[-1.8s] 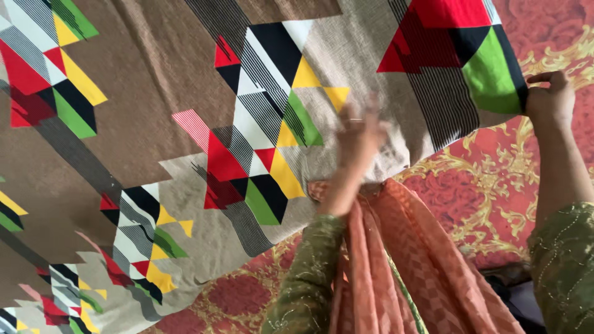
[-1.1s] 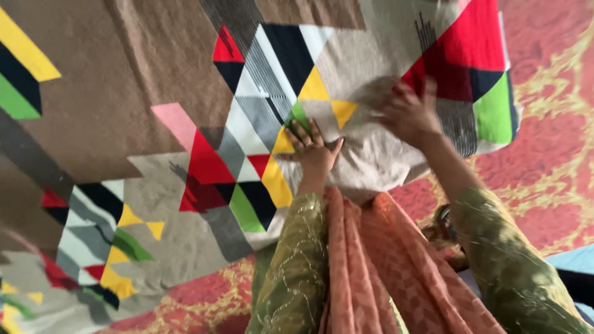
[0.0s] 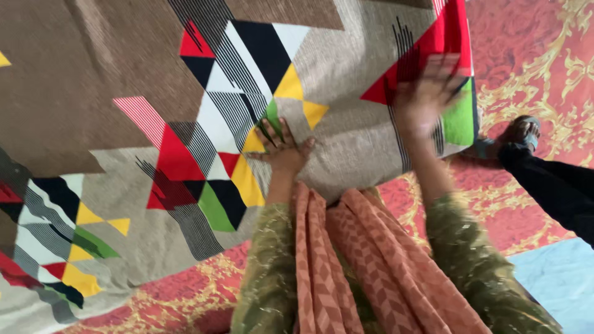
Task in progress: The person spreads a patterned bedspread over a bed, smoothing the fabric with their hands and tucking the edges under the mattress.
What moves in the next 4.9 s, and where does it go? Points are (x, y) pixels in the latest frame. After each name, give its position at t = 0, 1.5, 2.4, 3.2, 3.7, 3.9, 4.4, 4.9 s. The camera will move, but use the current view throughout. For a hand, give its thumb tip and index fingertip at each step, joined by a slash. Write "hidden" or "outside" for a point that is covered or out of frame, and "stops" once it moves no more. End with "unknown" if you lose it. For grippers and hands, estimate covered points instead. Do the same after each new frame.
brown geometric patterned bedspread: (200, 125) (217, 116) (253, 58) (265, 64) (265, 71) (264, 70) (252, 55) (225, 48)
left hand: (312, 140)/(280, 120) (386, 148)/(331, 113) outside (445, 1)/outside (464, 8)/outside (459, 12)/outside (490, 17)/outside (457, 33)/(416, 2)
right hand: (394, 85)/(415, 64) (419, 35)/outside outside outside outside outside outside (460, 40)/outside

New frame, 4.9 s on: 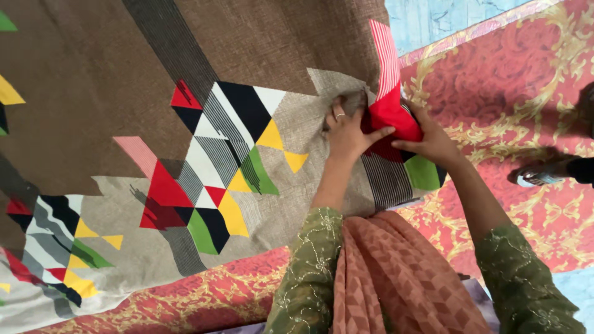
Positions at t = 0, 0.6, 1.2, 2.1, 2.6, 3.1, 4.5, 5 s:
brown geometric patterned bedspread: (190, 139) (178, 133) (250, 159) (200, 151) (115, 115) (147, 98) outside outside
left hand: (391, 134)/(362, 99) (396, 126)/(365, 101) (463, 134)/(404, 120) (441, 128)/(379, 114) (393, 75)/(382, 74) outside outside outside
right hand: (390, 144)/(402, 99) (408, 119)/(402, 108) (442, 178)/(451, 152) (454, 8)/outside outside outside outside outside

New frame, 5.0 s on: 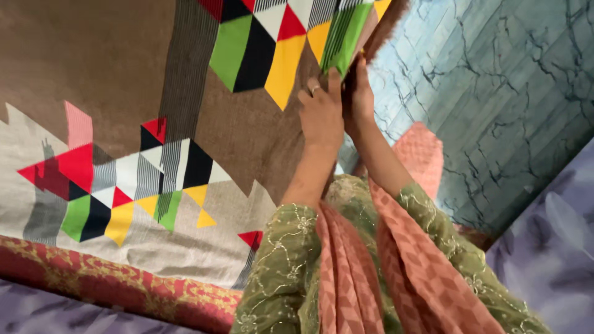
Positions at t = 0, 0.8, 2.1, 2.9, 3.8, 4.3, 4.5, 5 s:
brown geometric patterned bedspread: (172, 125) (160, 141) (180, 99) (145, 69) outside outside outside outside
left hand: (329, 99)/(332, 69) (309, 179)/(288, 156) (324, 128)/(319, 106) (310, 123)/(311, 103) (331, 21)/outside (323, 15)/outside stops
right hand: (363, 63)/(342, 54) (332, 159)/(325, 147) (333, 86)/(334, 59) (339, 22)/outside outside outside outside outside

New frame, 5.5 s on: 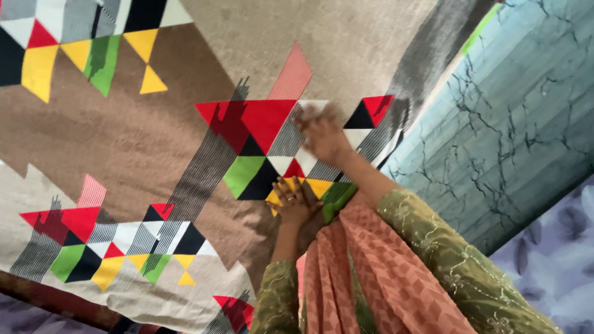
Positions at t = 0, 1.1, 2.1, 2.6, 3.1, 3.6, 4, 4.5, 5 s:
brown geometric patterned bedspread: (204, 139) (246, 27) outside outside outside outside outside outside outside
left hand: (323, 204)/(293, 176) (370, 35)/(298, 56) (356, 8)/(286, 32) outside outside outside outside outside outside
right hand: (311, 139)/(308, 120) (375, 14)/outside outside outside outside outside unknown

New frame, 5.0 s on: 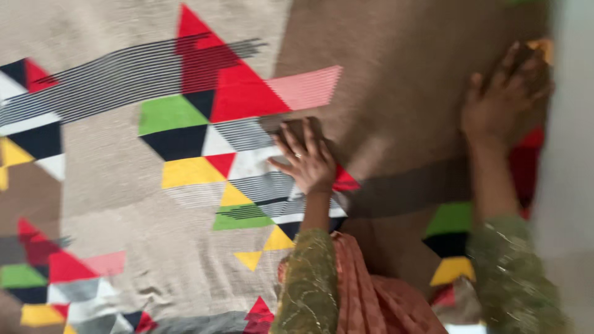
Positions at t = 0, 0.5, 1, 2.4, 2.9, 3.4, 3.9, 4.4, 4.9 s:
brown geometric patterned bedspread: (260, 158) (277, 253) (278, 316) (324, 320) outside outside (333, 317) (313, 322) (303, 322)
left hand: (320, 140)/(304, 118) (379, 275)/(365, 255) outside outside outside outside outside outside outside
right hand: (470, 73)/(512, 46) (499, 286)/(526, 271) outside outside outside outside outside outside outside

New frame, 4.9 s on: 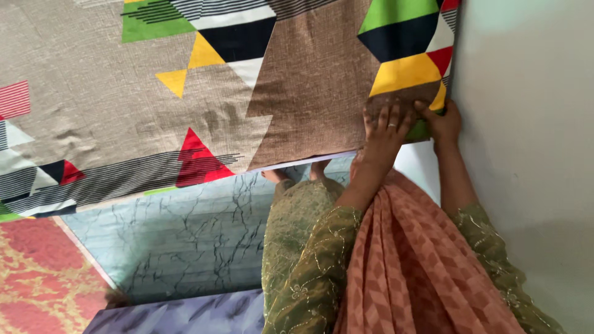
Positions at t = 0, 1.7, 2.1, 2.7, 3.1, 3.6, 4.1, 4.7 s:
brown geometric patterned bedspread: (213, 93) (198, 45) (182, 58) (155, 40) (132, 10) outside outside outside
left hand: (398, 135)/(409, 110) (300, 49)/(260, 41) (291, 52)/(255, 40) (294, 69)/(260, 52) (272, 30)/outside outside outside outside
right hand: (420, 102)/(433, 95) outside outside outside outside outside outside outside

